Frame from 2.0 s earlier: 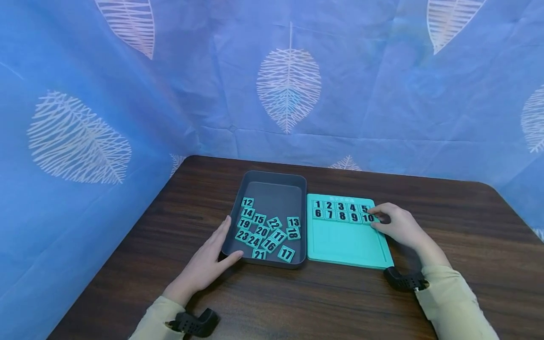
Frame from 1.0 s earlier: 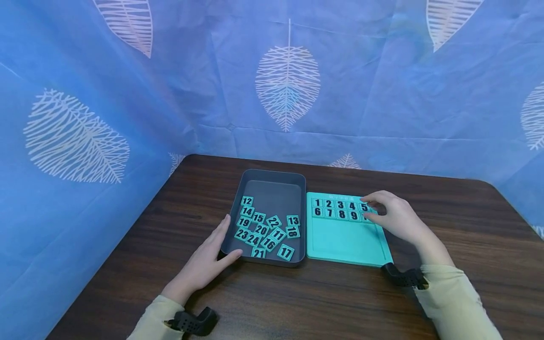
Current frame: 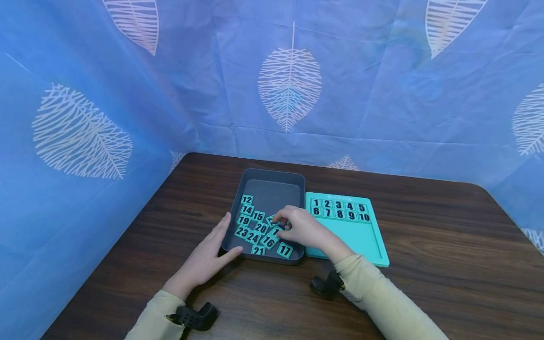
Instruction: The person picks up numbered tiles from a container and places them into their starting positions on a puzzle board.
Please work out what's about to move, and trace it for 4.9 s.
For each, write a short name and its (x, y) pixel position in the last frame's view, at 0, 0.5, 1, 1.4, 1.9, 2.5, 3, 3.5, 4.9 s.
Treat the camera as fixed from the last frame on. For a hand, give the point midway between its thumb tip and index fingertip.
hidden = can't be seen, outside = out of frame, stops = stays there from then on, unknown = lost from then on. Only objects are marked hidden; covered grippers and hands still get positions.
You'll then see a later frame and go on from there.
teal number tile 11: (276, 233) (277, 233) (279, 233) (280, 231) (307, 208) (321, 220) (319, 221) (317, 221) hidden
right hand: (281, 229) (280, 234) (280, 235) (283, 231) (311, 209) (325, 219) (323, 221) (322, 221) (256, 189)

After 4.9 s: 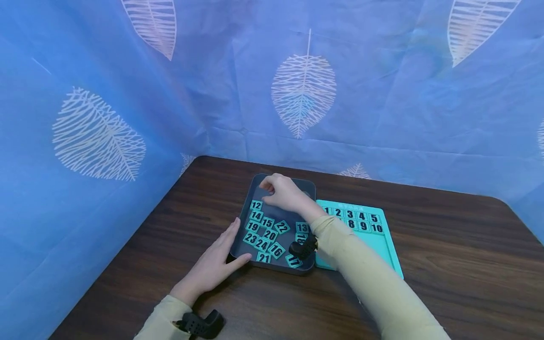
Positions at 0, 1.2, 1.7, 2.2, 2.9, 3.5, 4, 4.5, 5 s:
teal number tile 12: (257, 205) (258, 208) (266, 202) (300, 210) (343, 225) (344, 232) (342, 233) stops
right hand: (267, 195) (263, 207) (272, 202) (307, 209) (349, 225) (351, 232) (350, 232) (348, 232) (342, 224)

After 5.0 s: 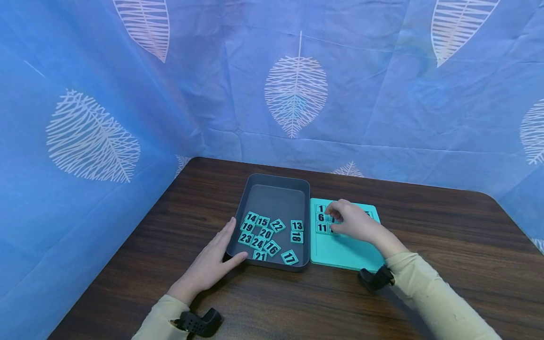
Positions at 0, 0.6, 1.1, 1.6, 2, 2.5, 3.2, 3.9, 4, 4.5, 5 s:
teal number tile 13: (297, 226) (297, 226) (296, 225) (296, 226) (296, 225) (305, 211) (345, 227) stops
right hand: (335, 220) (306, 219) (299, 222) (299, 223) (298, 226) (307, 212) (347, 226) (350, 231) stops

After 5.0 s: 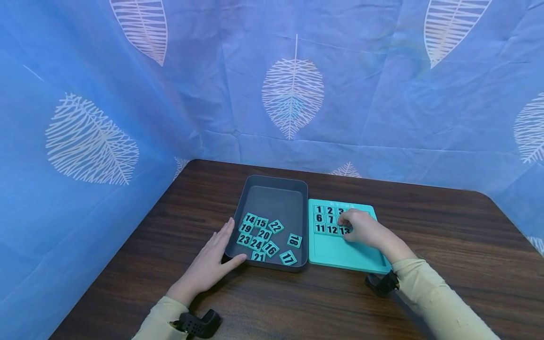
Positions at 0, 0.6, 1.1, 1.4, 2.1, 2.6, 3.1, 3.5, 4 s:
right hand: (346, 231) (328, 218) (297, 212) (280, 209) (246, 209) (247, 211) (252, 215) stops

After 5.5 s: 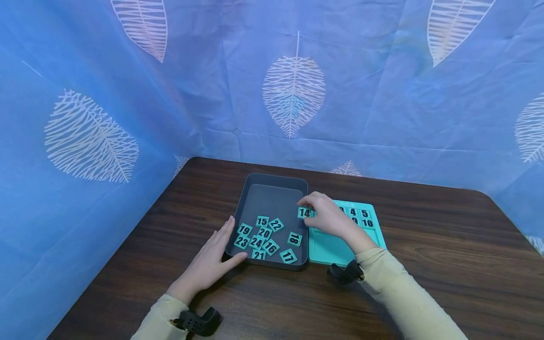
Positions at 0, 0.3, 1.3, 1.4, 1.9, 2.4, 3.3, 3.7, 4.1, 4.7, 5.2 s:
teal number tile 14: (304, 212) (335, 218) (358, 230) stops
right hand: (308, 212) (338, 217) (361, 232) (361, 232) (360, 232) (360, 231) (301, 213) (272, 217) (260, 219) stops

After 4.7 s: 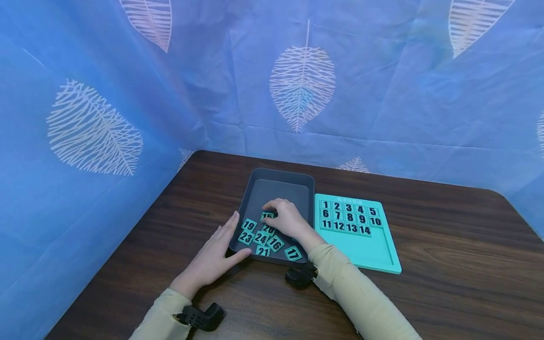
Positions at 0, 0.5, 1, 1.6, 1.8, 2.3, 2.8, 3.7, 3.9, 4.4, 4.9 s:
teal number tile 15: (267, 216) (267, 218) (267, 216) (310, 208) (330, 212) (375, 223) (380, 231) stops
right hand: (267, 214) (268, 218) (268, 216) (312, 207) (333, 211) (374, 222) (379, 230) (378, 232) (376, 227) (336, 213) (282, 230)

